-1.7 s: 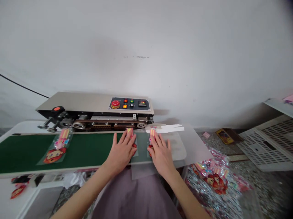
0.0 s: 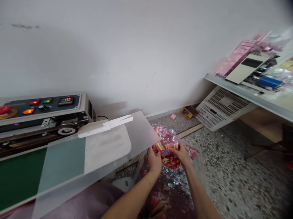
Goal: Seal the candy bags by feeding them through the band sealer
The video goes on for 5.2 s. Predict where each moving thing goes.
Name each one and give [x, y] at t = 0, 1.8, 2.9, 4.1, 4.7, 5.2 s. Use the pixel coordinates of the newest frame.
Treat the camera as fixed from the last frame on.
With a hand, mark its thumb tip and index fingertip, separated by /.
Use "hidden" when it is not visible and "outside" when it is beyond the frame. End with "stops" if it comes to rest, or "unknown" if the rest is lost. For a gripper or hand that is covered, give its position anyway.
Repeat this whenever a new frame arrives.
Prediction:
stack of candy bags: [168, 154] [171, 152] [164, 163] [117, 143] [111, 145] [113, 144]
left hand: [160, 153]/[155, 143] [155, 149]/[159, 148] [151, 152]/[156, 153] [107, 141]/[104, 130] [89, 154]/[97, 138] [88, 156]/[92, 139]
right hand: [170, 148]/[174, 146] [173, 149]/[177, 143] [163, 161]/[165, 150] [115, 132]/[124, 125] [112, 133]/[111, 125] [106, 143]/[103, 134]

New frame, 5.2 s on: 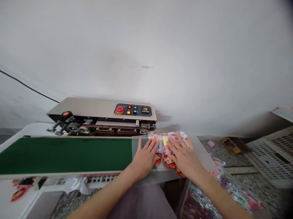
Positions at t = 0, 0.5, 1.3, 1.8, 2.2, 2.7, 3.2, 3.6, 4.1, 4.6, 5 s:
mermaid candy bag: [156, 151] [143, 151] [63, 151] [63, 151] hidden hidden hidden hidden hidden hidden hidden
mermaid candy bag: [168, 152] [157, 151] [158, 152] [149, 150] [119, 150] [119, 150] [119, 150] hidden hidden hidden hidden
mermaid candy bag: hidden hidden hidden [163, 155] [160, 153] [135, 149] [88, 151] [88, 151] hidden hidden hidden
mermaid candy bag: hidden hidden hidden hidden hidden [168, 152] [170, 152] [160, 151] [153, 151] [116, 150] [116, 150]
mermaid candy bag: hidden hidden hidden hidden hidden hidden hidden hidden [165, 151] [157, 150] [156, 151]
left hand: [159, 156]/[159, 143] [143, 152]/[145, 142] [163, 162]/[162, 147] [152, 159]/[152, 146] [165, 160]/[165, 147] [150, 155]/[149, 144] [159, 156]/[160, 147] [161, 157]/[162, 145] [156, 157]/[156, 145] [163, 159]/[162, 145] [162, 161]/[161, 145]
right hand: [170, 150]/[166, 142] [157, 150]/[157, 141] [161, 137]/[155, 134] [163, 153]/[164, 142] [171, 148]/[168, 141] [166, 147]/[166, 135] [179, 147]/[174, 138] [170, 151]/[168, 141] [163, 152]/[162, 141] [169, 151]/[166, 141] [161, 138]/[156, 136]

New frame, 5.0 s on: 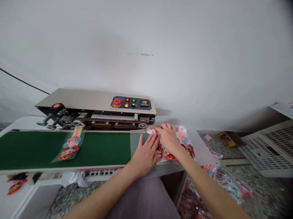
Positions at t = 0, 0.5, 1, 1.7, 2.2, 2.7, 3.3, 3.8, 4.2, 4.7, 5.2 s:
mermaid candy bag: [156, 145] [156, 146] [151, 145] [98, 143] [98, 143] hidden hidden hidden hidden hidden hidden
mermaid candy bag: hidden hidden [165, 146] [157, 144] [154, 145] [138, 144] [79, 144] [79, 144] hidden hidden hidden
mermaid candy bag: hidden hidden hidden hidden [161, 145] [152, 145] [151, 145] [125, 143] [85, 145] [85, 145] hidden
mermaid candy bag: hidden hidden hidden hidden hidden hidden [164, 146] [159, 145] [160, 145] [146, 144] [104, 144]
left hand: [162, 155]/[160, 139] [163, 155]/[161, 140] [155, 152]/[155, 138] [162, 153]/[161, 138] [159, 153]/[159, 138] [146, 147]/[145, 137] [153, 150]/[154, 138] [152, 147]/[151, 137] [164, 153]/[161, 140] [149, 151]/[149, 139] [168, 151]/[169, 139]
right hand: [161, 132]/[156, 130] [156, 131]/[152, 130] [172, 149]/[171, 138] [165, 133]/[159, 129] [165, 136]/[161, 129] [159, 142]/[158, 133] [164, 139]/[163, 132] [163, 136]/[160, 130] [165, 134]/[158, 129] [162, 143]/[160, 134] [175, 144]/[174, 136]

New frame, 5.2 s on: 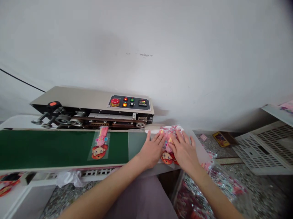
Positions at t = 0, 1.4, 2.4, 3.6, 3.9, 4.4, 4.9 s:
mermaid candy bag: [164, 147] [85, 145] hidden hidden hidden hidden hidden
mermaid candy bag: hidden [149, 143] [57, 146] hidden hidden hidden hidden
mermaid candy bag: hidden [162, 145] [148, 144] hidden hidden hidden hidden
mermaid candy bag: hidden hidden [158, 143] [134, 143] [107, 143] stops
mermaid candy bag: hidden hidden hidden [154, 142] [156, 141] [151, 145] [125, 142]
mermaid candy bag: hidden hidden hidden hidden hidden [161, 147] [154, 145]
left hand: [165, 150]/[166, 138] [154, 151]/[154, 139] [149, 149]/[151, 138] [139, 149]/[139, 139] [148, 148]/[158, 138] [155, 150]/[155, 136] [148, 146]/[146, 134]
right hand: [172, 143]/[170, 135] [164, 143]/[164, 133] [165, 143]/[161, 136] [161, 145]/[160, 136] [163, 144]/[162, 136] [160, 146]/[157, 136] [171, 145]/[168, 136]

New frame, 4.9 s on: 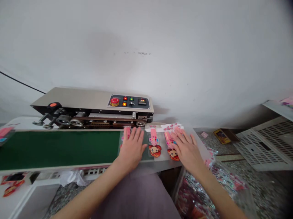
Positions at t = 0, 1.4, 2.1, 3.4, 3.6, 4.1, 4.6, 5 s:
mermaid candy bag: [171, 146] [154, 145] [126, 139] hidden hidden hidden hidden hidden
mermaid candy bag: hidden [165, 145] [155, 142] [144, 142] [133, 141] [82, 143] [82, 143] hidden
mermaid candy bag: hidden hidden hidden [166, 143] [156, 142] [157, 144] stops
left hand: [149, 144]/[146, 133] [158, 152]/[157, 137] [143, 142]/[146, 133] [148, 149]/[148, 138] [141, 146]/[140, 135] [162, 153]/[161, 140] stops
right hand: [171, 143]/[168, 134] [165, 134]/[158, 127] [171, 140]/[169, 133] [166, 144]/[164, 134] [157, 141]/[158, 132] [164, 134]/[155, 128] [160, 132]/[153, 128] [166, 133]/[158, 126]

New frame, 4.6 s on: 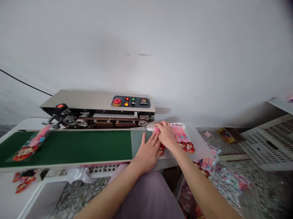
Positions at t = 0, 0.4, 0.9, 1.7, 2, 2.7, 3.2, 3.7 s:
stack of candy bags: [182, 139] [182, 139] [173, 142] hidden hidden hidden hidden hidden
mermaid candy bag: [158, 142] [158, 144] [152, 141] [89, 143] [89, 143] hidden hidden hidden
mermaid candy bag: hidden hidden [166, 143] [160, 141] [158, 142] [123, 142] stops
mermaid candy bag: hidden hidden [173, 142] [168, 143] [168, 142] [156, 143] [155, 142] [138, 139]
mermaid candy bag: hidden hidden hidden hidden hidden hidden [165, 143] [157, 142]
left hand: [163, 151]/[163, 138] [162, 150]/[162, 138] [158, 148]/[157, 138] [164, 150]/[163, 137] [164, 150]/[161, 138] [157, 149]/[156, 137] [159, 151]/[158, 138] [140, 148]/[141, 136]
right hand: [161, 131]/[154, 127] [167, 132]/[159, 126] [169, 145]/[169, 134] [163, 130]/[158, 128] [170, 137]/[167, 129] [159, 131]/[154, 127] [165, 134]/[161, 128] [158, 142]/[156, 132]

